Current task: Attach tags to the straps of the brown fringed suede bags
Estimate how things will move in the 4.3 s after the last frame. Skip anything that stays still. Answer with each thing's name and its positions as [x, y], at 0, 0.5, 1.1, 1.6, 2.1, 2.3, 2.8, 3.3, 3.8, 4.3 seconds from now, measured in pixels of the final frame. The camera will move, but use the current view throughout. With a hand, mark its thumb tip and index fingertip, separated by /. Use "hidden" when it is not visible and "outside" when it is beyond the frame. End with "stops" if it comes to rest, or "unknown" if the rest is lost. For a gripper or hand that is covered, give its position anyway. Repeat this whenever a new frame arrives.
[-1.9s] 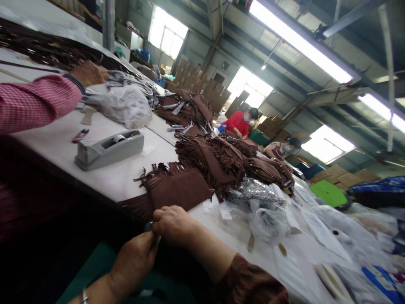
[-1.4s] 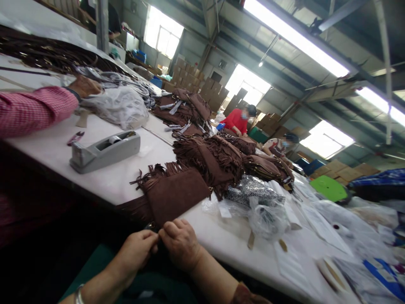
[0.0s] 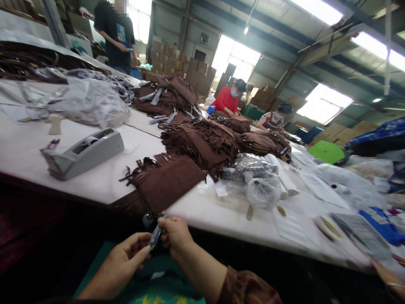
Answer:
small clear plastic sleeve: [155, 236] [156, 235] [159, 233] [161, 230] [164, 230] [165, 231] [164, 232] [163, 232] [161, 231] [160, 231]
left hand: [153, 245]/[154, 241] [158, 244]/[153, 248] [160, 246]/[153, 244] [163, 245]/[158, 244] [162, 247]/[161, 252] [161, 248]/[159, 252] [164, 243]/[164, 247] [164, 241]/[160, 249] [166, 239]/[163, 245] [159, 242]/[159, 250]
right hand: [159, 219]/[165, 226] [161, 216]/[165, 229] [163, 242]/[163, 245] [158, 246]/[164, 249] [160, 250]/[163, 250] [161, 250]/[165, 250] [164, 249]/[164, 242] [168, 245]/[164, 248] [170, 228]/[170, 235] [166, 212]/[162, 226]

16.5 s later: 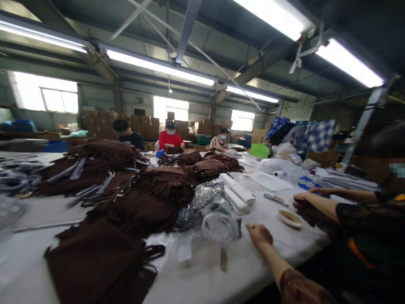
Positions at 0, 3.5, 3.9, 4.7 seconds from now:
brown fringed suede bag: [98, 266] [109, 269] stops
right hand: [248, 225]/[251, 231] outside outside outside

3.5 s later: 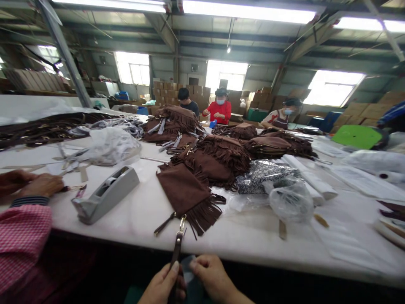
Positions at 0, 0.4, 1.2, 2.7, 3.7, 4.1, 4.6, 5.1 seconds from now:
small clear plastic sleeve: [190, 272] [197, 282] [194, 289] [194, 288] [194, 288] [193, 293] stops
right hand: [188, 263]/[192, 277] [198, 272]/[198, 285] [197, 293]/[195, 301] [194, 291]/outside [197, 302]/outside outside [193, 299]/outside [192, 289]/outside

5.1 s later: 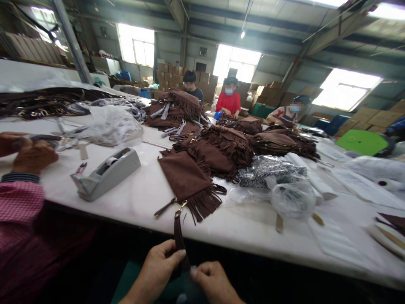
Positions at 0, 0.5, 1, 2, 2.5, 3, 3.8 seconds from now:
small clear plastic sleeve: [189, 274] [189, 273] [186, 271] [181, 251] [193, 255] [198, 257] [195, 239]
left hand: [185, 251]/[185, 254] [185, 251]/[185, 254] [190, 253]/[186, 257] [178, 248]/[177, 257] [181, 216]/[183, 229] [195, 211]/[186, 218] [189, 220]/[189, 230]
right hand: [190, 269]/[197, 287] [191, 271]/[194, 288] [186, 272]/[184, 273] [177, 247]/[176, 250] [188, 265]/[187, 266] [198, 266]/[192, 269] [190, 222]/[190, 231]

